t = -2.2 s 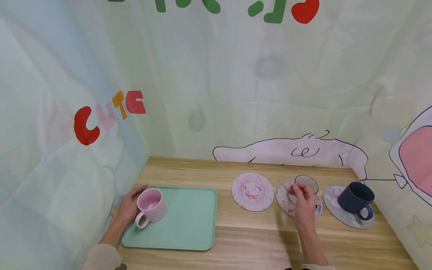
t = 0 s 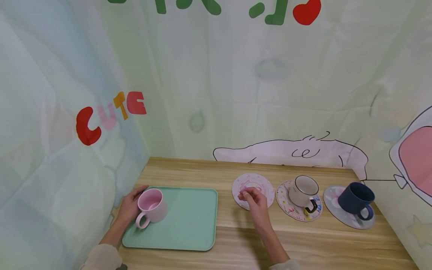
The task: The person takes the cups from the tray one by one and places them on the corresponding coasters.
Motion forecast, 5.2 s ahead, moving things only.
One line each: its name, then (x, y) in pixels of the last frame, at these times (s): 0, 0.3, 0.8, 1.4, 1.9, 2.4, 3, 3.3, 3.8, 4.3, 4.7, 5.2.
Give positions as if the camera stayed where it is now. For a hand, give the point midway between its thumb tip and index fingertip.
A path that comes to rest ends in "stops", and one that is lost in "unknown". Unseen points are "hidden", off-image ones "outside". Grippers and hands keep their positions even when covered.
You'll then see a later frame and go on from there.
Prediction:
right hand: (235, 190) (231, 191) (229, 191) (217, 193) (208, 196) (196, 198) (182, 202) (174, 207) (162, 215) (149, 222) (141, 225) (135, 226)

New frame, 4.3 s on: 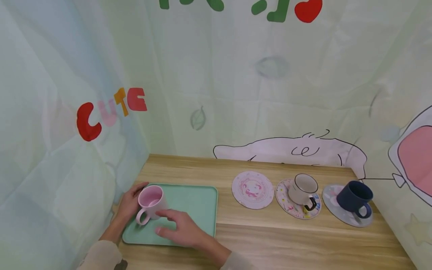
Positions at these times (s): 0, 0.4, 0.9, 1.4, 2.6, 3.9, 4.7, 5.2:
right hand: (150, 219) (141, 221) (135, 222) (134, 223) (134, 222) (145, 223) (154, 217) (160, 215)

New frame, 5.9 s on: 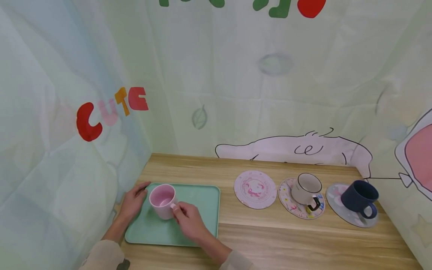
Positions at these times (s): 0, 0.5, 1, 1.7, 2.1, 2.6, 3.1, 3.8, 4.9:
pink mug: (163, 201) (170, 199) (176, 197) (183, 194) (187, 191) (195, 187) (205, 183) (214, 180) (230, 178)
right hand: (167, 210) (172, 208) (177, 207) (184, 204) (188, 201) (194, 198) (204, 194) (213, 190) (226, 187)

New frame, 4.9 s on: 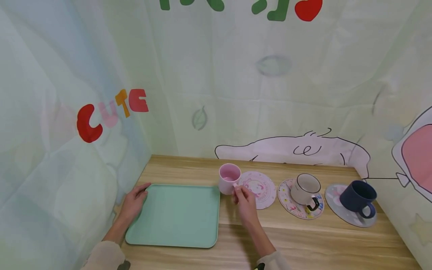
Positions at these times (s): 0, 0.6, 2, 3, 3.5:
pink mug: (229, 178) (239, 177) (254, 178) (257, 180) hidden
right hand: (226, 188) (234, 186) (249, 187) (252, 188) unknown

